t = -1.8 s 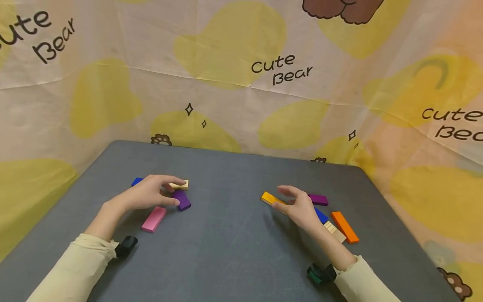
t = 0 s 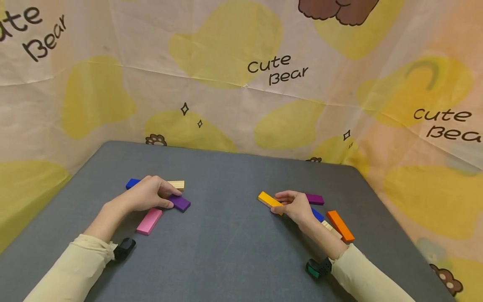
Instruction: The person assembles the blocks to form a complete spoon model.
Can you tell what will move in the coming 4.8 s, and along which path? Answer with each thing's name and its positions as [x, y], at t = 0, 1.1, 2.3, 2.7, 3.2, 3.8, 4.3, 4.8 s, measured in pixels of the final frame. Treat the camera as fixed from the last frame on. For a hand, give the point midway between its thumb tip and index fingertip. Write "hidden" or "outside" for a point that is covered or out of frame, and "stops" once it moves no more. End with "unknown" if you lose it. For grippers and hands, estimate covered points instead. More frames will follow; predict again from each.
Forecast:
long yellow block: [271, 202] [262, 208] [247, 223] [246, 224] [241, 224] [237, 221] stops
right hand: [271, 203] [262, 209] [250, 216] [246, 220] [238, 222] stops

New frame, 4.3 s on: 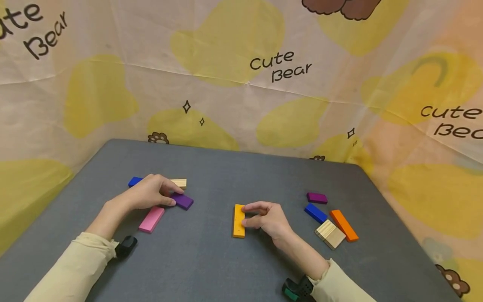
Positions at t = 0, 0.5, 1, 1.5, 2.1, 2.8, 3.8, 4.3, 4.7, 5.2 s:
violet block: [182, 200] [182, 201] [182, 200] [184, 201] [206, 186] [238, 194] [239, 200] stops
left hand: [176, 199] [176, 199] [175, 200] [177, 201] [200, 189] [233, 194] [234, 203] stops

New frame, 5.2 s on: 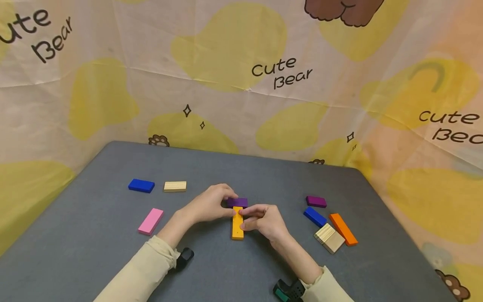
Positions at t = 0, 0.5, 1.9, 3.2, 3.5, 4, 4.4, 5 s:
right hand: [237, 220] [238, 220] [238, 220] [313, 205] [318, 211] [315, 215] stops

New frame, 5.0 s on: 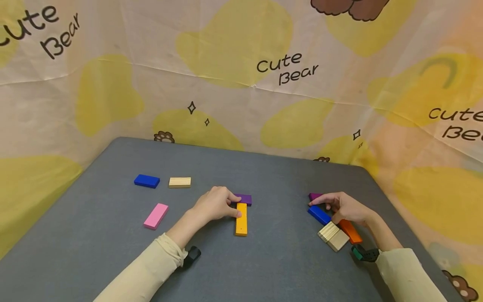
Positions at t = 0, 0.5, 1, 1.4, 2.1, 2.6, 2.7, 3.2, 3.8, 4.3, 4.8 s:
blue block: [319, 216] [319, 213] [314, 203] [296, 204] [262, 229] [255, 243] [254, 246] [249, 248] [243, 248] stops
right hand: [319, 215] [319, 212] [313, 203] [295, 205] [262, 229] [254, 242] [253, 245] [248, 248] [242, 247] stops

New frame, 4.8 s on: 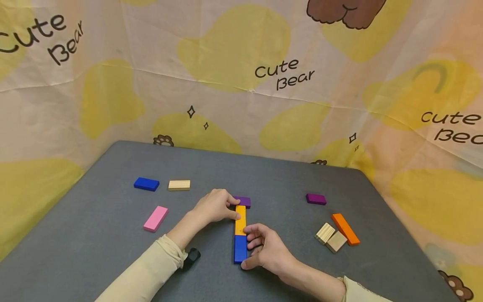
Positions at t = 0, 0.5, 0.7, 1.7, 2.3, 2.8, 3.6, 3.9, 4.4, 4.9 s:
right hand: [240, 249] [240, 249] [242, 246] [340, 207] [336, 210] [330, 205] [320, 200] [316, 204] [314, 205] [312, 205]

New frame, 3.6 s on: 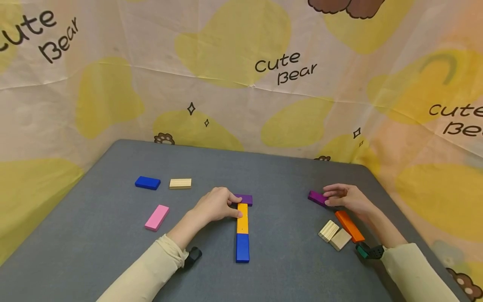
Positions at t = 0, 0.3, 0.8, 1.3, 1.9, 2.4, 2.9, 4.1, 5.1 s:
magenta-purple block: [318, 199] [317, 201] [316, 202] [316, 201] [316, 204] [291, 222] [268, 260] [246, 279] [243, 277]
right hand: [323, 197] [320, 201] [317, 202] [315, 203] [312, 203] [287, 222] [263, 258] [246, 274] [241, 270]

